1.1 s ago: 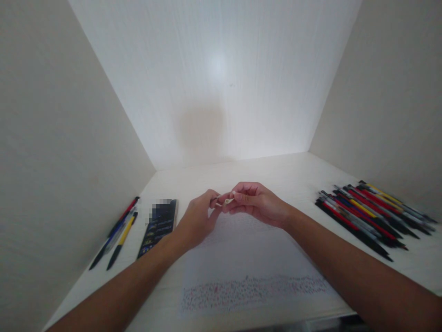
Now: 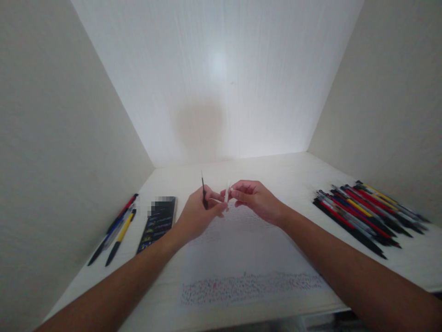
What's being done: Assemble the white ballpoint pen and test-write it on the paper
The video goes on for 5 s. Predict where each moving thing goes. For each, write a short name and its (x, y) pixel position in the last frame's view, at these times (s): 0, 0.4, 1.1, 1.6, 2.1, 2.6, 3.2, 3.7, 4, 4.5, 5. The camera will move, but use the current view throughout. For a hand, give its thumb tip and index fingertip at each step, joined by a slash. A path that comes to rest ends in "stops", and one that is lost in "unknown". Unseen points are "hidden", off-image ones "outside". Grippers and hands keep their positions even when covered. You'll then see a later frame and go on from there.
thin black pen clicker plunger: (204, 190) (211, 192) (214, 195) (204, 189) (205, 190) (211, 192) (210, 191) (208, 190) (207, 189) (203, 189) (218, 192)
left hand: (226, 204)/(215, 203) (225, 197)/(217, 206) (211, 199)/(214, 204) (225, 200)/(215, 201) (226, 204)/(218, 203) (227, 211)/(221, 207) (229, 209)/(216, 206) (230, 206)/(214, 205) (230, 206)/(212, 204) (228, 199)/(209, 203) (214, 194)/(212, 204)
right hand: (232, 192)/(230, 196) (232, 190)/(230, 193) (237, 191)/(237, 197) (230, 190)/(231, 197) (231, 188)/(231, 193) (229, 191)/(229, 194) (229, 192)/(230, 195) (227, 196)/(226, 197) (227, 196)/(224, 194) (224, 197)/(223, 199) (233, 190)/(231, 190)

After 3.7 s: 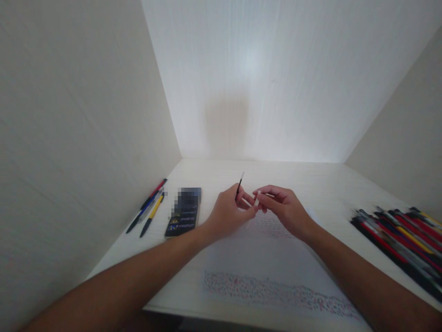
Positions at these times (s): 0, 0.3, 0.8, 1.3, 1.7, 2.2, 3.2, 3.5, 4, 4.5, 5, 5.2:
white ballpoint pen barrel: (257, 200) (256, 201) (256, 199) (262, 191) (271, 201) (270, 201) (269, 197) (266, 197) (264, 201) (263, 219) (261, 206) (261, 213)
thin black pen clicker plunger: (239, 187) (238, 186) (235, 185) (247, 191) (248, 196) (246, 196) hidden hidden hidden hidden hidden hidden
left hand: (260, 208)/(243, 203) (259, 207)/(242, 202) (260, 200)/(239, 200) (242, 192)/(239, 201) (243, 196)/(239, 204) (240, 197)/(236, 204) (245, 185)/(242, 194) (245, 185)/(241, 200) (245, 188)/(240, 198) (246, 190)/(247, 187) (248, 187)/(247, 189) (248, 187)/(251, 190)
right hand: (257, 196)/(255, 197) (258, 196)/(254, 194) (255, 197)/(252, 199) (263, 191)/(260, 191) (259, 197)/(255, 197) (259, 199)/(255, 198) (261, 197)/(260, 195) (264, 196)/(261, 198) (261, 199)/(258, 199) (255, 205)/(254, 218) (255, 202)/(255, 208) (255, 201)/(257, 220)

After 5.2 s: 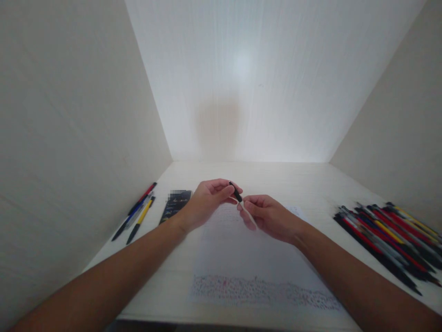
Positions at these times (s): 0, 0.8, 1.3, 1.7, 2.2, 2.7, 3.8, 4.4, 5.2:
white ballpoint pen barrel: (249, 213) (244, 205) (244, 216) (245, 207) (265, 188) (259, 188) (260, 188) (259, 192) (264, 200)
thin black pen clicker plunger: hidden hidden hidden hidden (224, 201) (230, 201) (242, 195) (247, 204) hidden
black pen grip tip: (236, 193) (232, 190) (232, 197) (237, 196) (267, 168) (276, 184) (273, 183) (270, 179) hidden
left hand: (236, 188)/(239, 191) (234, 184)/(236, 187) (233, 188)/(241, 193) (238, 189)/(241, 191) (223, 203)/(222, 201) (221, 201)/(224, 205) (236, 197)/(238, 204) (246, 213)/(250, 202) (256, 217)/(259, 207)
right hand: (243, 202)/(245, 220) (240, 199)/(242, 207) (239, 204)/(238, 223) (241, 206)/(245, 220) (260, 182)/(256, 189) (257, 185)/(255, 188) (257, 186)/(254, 192) (256, 187)/(256, 197) (260, 187)/(256, 184)

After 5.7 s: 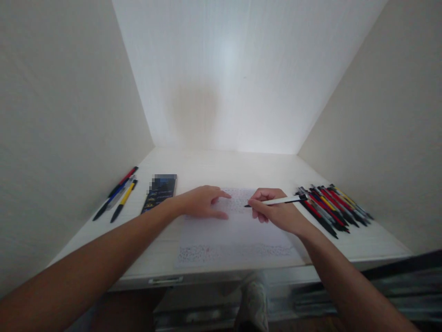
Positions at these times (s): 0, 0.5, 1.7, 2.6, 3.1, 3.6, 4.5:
white ballpoint pen barrel: (276, 201) (276, 206) (273, 208) (276, 208) (275, 208) (275, 208) (295, 245)
left hand: (226, 216)/(231, 199) (224, 236)/(233, 202) (223, 235)/(233, 202) (223, 234)/(232, 202) (223, 234)/(233, 202) (223, 233)/(233, 203) (222, 230)/(231, 201)
right hand: (250, 201)/(253, 210) (252, 210)/(254, 215) (254, 211)/(253, 216) (254, 210)/(254, 216) (255, 210)/(255, 216) (255, 209)/(256, 216) (261, 247)/(262, 252)

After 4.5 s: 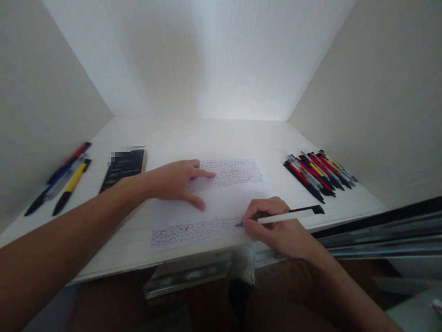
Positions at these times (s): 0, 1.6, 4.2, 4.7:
white ballpoint pen barrel: (283, 217) (321, 123) (253, 194) (254, 194)
left hand: (204, 208)/(214, 176) (203, 207)/(214, 175) (233, 196)/(241, 192) (234, 193)/(242, 193)
right hand: (246, 222)/(247, 227) (353, 165)/(336, 181) (253, 204)/(249, 189) (260, 200)/(256, 187)

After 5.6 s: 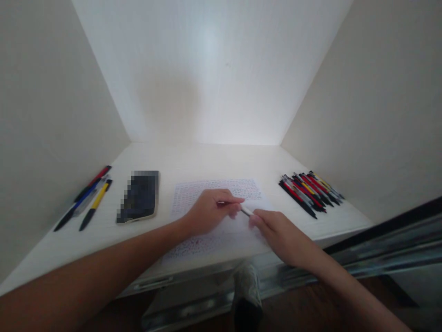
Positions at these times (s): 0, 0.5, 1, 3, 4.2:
white ballpoint pen barrel: (246, 212) (251, 221) (249, 215) hidden hidden
yellow pen with black grip: (96, 204) (96, 204) (96, 204) hidden (235, 180)
left hand: (241, 205)/(245, 210) (237, 193)/(238, 195) (239, 195)/(240, 201) unknown
right hand: (253, 216)/(255, 233) (245, 216)/(242, 223) (243, 216)/(243, 224) (310, 178)/(315, 181) (266, 141)/(263, 153)

